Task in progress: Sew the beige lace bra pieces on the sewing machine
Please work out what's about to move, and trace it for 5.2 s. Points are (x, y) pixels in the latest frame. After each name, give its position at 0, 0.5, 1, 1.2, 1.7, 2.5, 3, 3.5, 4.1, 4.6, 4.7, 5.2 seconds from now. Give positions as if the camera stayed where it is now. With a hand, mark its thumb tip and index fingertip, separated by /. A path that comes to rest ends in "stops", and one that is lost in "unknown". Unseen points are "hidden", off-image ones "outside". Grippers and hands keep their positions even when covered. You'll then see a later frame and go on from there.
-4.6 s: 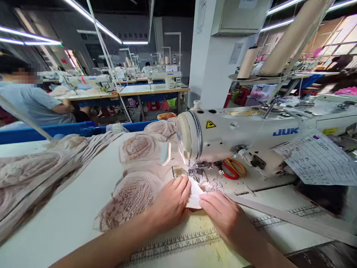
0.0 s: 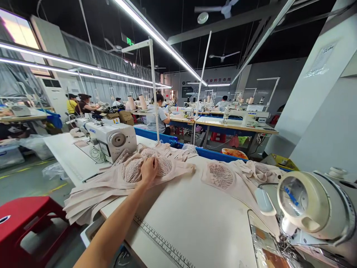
beige lace bra piece: (146, 170) (180, 204) (204, 204) (211, 210) (208, 206) (207, 203) (204, 203) (208, 204) (208, 202) (210, 200) stops
left hand: (156, 160)/(156, 164) (188, 192)/(191, 202) (221, 206)/(223, 208) outside (263, 245)/(258, 251) outside/(278, 262) outside/(280, 267) outside/(279, 260) outside outside (275, 265)/(277, 267) (270, 259)/(276, 261)

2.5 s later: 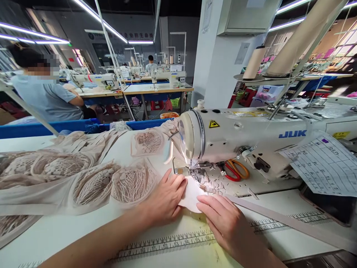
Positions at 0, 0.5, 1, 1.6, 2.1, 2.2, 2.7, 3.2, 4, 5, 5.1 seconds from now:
beige lace bra piece: (114, 186) (115, 186) (116, 186) (117, 184) (118, 181) (118, 182) (117, 181) (118, 181) (117, 178) (139, 180) (139, 181)
left hand: (184, 202)/(189, 182) (191, 199)/(190, 184) (187, 193)/(190, 180) (190, 202)/(190, 205) (186, 189)/(189, 189) (186, 187)/(188, 187) (183, 185)/(188, 183) (182, 183)/(187, 181) (118, 190)/(119, 190) (186, 162)/(186, 166) (185, 161)/(185, 164)
right hand: (213, 210)/(197, 208) (216, 210)/(201, 206) (210, 206)/(196, 205) (205, 205)/(195, 199) (202, 197)/(192, 190) (201, 196)/(192, 189) (201, 196)/(191, 190) (201, 197)/(191, 191) (197, 204)/(185, 200) (197, 199)/(193, 194) (188, 208)/(186, 207)

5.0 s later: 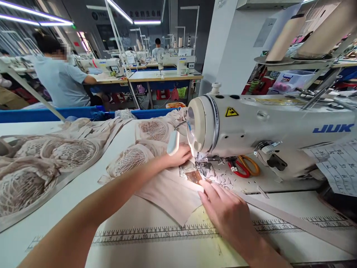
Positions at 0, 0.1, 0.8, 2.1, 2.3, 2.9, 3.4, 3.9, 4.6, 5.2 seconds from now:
beige lace bra piece: (142, 170) (142, 170) (138, 181) (143, 178) (143, 178) (142, 171) (143, 168) (143, 165) (150, 132) (150, 137)
beige lace bra piece: (50, 160) (50, 160) (50, 160) (50, 160) (50, 160) (50, 160) (50, 160) (50, 160) (50, 160) outside
left hand: (192, 154)/(191, 158) (191, 153)/(190, 156) (179, 209)/(186, 189) (187, 192)/(197, 175) (186, 190)/(198, 175) (192, 182)/(193, 183) (191, 175)/(191, 175) (191, 168)/(189, 170) (153, 149)/(157, 141) (105, 139)/(107, 140)
right hand: (201, 193)/(198, 188) (192, 202)/(190, 200) (210, 205)/(200, 209) (221, 200)/(205, 196) (220, 200)/(206, 197) (208, 189)/(199, 183) (208, 189)/(200, 183) (211, 190)/(200, 186) unknown

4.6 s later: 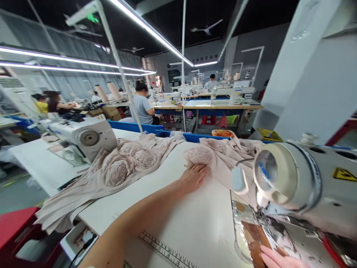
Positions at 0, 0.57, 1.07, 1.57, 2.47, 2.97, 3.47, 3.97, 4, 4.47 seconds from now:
beige lace bra piece: (129, 167) (127, 171) (148, 209) (159, 205) (166, 202) (167, 204) (170, 204) (174, 201) stops
left hand: (202, 175)/(207, 168) (164, 153)/(164, 154) (223, 243)/(227, 250) (242, 234)/(238, 241) (243, 237)/(249, 234) (248, 254)/(253, 237) (256, 253)/(255, 241) (251, 241)/(255, 232) (251, 242)/(255, 233) (258, 260)/(264, 263)

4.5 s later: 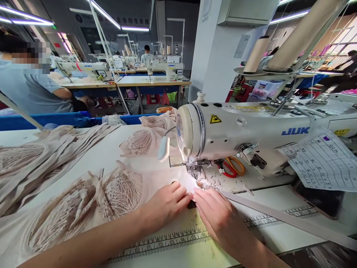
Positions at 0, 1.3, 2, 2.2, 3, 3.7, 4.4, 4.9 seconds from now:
beige lace bra piece: (99, 199) (106, 188) (105, 184) (106, 183) (123, 184) (131, 181) (133, 196) (131, 195)
left hand: (187, 200)/(191, 198) (179, 181)/(185, 181) (168, 174)/(178, 172) (131, 192)/(140, 179) (118, 148)/(120, 143) (178, 156)/(180, 157) (180, 213)/(185, 193) (182, 202)/(188, 183)
right hand: (203, 203)/(192, 199) (197, 194)/(187, 186) (201, 195)/(189, 189) (201, 199)/(188, 193) (171, 215)/(171, 219) (171, 225)/(168, 229) (213, 206)/(198, 207) (219, 207)/(200, 203)

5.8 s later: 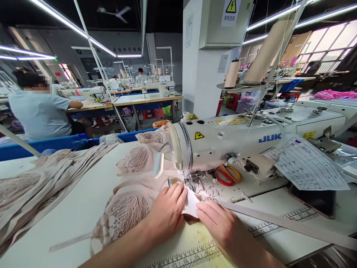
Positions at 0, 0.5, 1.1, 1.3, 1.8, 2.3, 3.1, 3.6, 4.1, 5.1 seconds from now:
beige lace bra piece: (128, 213) (129, 211) (127, 203) (127, 200) (129, 197) (129, 195) (137, 160) (134, 165) stops
beige lace bra piece: (20, 194) (20, 194) (20, 194) (20, 194) (20, 194) (20, 194) (20, 194) outside hidden (62, 250)
left hand: (181, 212)/(188, 191) (180, 209)/(186, 189) (182, 198)/(183, 200) (181, 195)/(183, 195) (181, 189)/(181, 190) (174, 190)/(176, 191) (120, 163)/(122, 156) (68, 192)/(65, 190) (46, 222)/(48, 215) (180, 202)/(173, 212)
right hand: (211, 215)/(195, 216) (203, 211)/(193, 213) (199, 206)/(189, 199) (198, 206)/(189, 200) (200, 207)/(189, 200) (202, 208)/(190, 203) unknown

